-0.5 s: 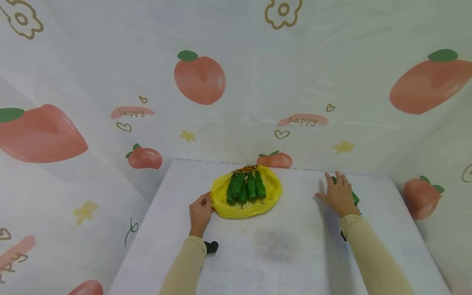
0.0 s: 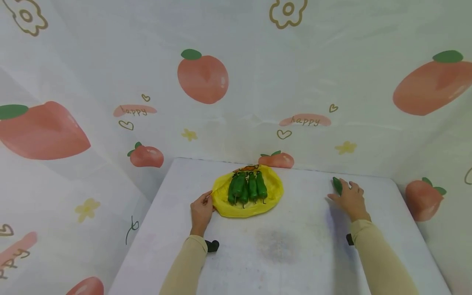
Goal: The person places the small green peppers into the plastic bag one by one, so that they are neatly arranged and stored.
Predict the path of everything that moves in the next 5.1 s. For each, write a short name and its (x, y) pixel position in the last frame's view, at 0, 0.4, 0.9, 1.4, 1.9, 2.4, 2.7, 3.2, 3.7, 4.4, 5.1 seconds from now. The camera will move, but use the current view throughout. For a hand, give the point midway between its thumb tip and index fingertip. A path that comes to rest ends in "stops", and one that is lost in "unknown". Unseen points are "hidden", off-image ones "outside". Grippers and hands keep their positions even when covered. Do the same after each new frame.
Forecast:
small green pepper: (342, 190) (343, 189) (341, 191) (337, 194) (327, 194) (324, 194) (319, 193) (312, 191) (301, 188) (287, 183) (274, 182)
right hand: (335, 189) (340, 190) (341, 193) (337, 197) (331, 197) (327, 193) (322, 190) (314, 186) (305, 183) (290, 179) (275, 177)

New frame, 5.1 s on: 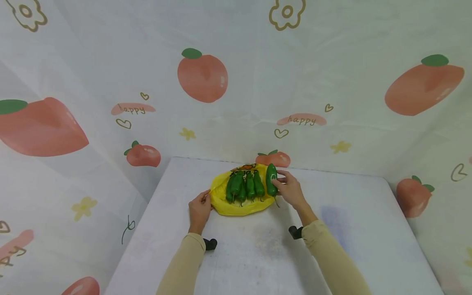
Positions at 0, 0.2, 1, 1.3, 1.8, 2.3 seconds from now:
small green pepper: (271, 180) (268, 180) (254, 181) (252, 182) (250, 185) (248, 185)
right hand: (273, 175) (269, 176) (255, 176) (252, 177) stops

